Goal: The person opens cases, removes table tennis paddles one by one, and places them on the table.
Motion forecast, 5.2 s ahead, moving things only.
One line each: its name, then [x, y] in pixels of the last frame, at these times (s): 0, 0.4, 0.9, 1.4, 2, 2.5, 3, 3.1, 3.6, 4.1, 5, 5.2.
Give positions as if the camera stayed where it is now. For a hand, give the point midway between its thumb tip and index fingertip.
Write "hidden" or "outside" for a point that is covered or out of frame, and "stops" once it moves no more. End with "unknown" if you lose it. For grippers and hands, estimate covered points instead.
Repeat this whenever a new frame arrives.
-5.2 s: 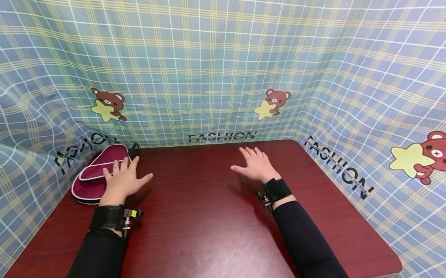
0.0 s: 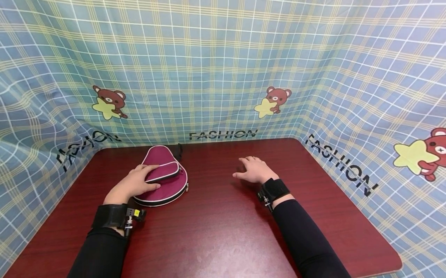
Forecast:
maroon table tennis paddle case: [160, 174] [164, 174] [174, 176] [176, 176] [183, 177] [188, 179] [191, 180] [191, 180] [195, 182] stops
left hand: [157, 175] [164, 176] [174, 177] [179, 177] [187, 178] [192, 180] [195, 181] [197, 182] stops

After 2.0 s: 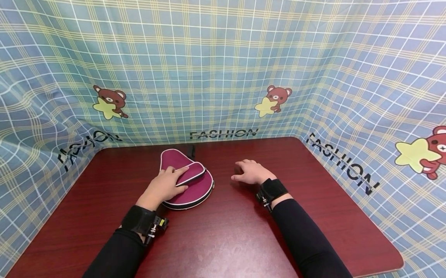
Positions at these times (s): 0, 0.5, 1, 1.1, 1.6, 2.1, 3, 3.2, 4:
maroon table tennis paddle case: [184, 177] [189, 178] [191, 180] [192, 180] [195, 181] stops
left hand: [187, 178] [193, 180] [196, 180] [197, 181] [200, 182] [200, 180] [201, 181] [200, 182] [198, 185]
right hand: [234, 170] [224, 183] [221, 187] [222, 187] [229, 184] stops

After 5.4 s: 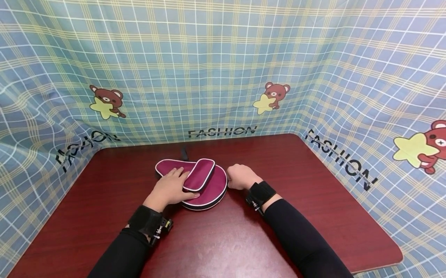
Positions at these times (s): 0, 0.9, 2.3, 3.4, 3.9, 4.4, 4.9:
left hand: [193, 184] [190, 183] [186, 181] [189, 180] [178, 177] stops

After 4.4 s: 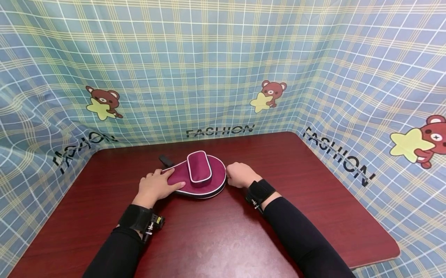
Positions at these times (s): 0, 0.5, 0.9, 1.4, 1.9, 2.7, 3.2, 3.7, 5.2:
left hand: [177, 177] [179, 177] [176, 179] [178, 181] [181, 183] [181, 184] [185, 183] stops

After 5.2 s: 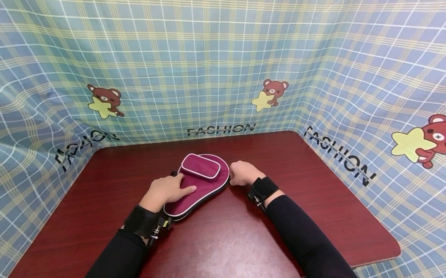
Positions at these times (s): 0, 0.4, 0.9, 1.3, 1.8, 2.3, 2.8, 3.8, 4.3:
left hand: [188, 183] [183, 180] [193, 178] [196, 181] [199, 179] [198, 177] [195, 175] [204, 180] [204, 178]

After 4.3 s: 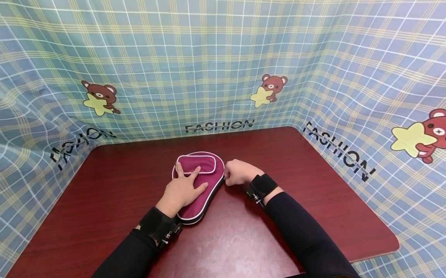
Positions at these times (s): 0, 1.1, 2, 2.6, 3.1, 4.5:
left hand: [203, 176] [193, 170] [189, 170] [195, 171] stops

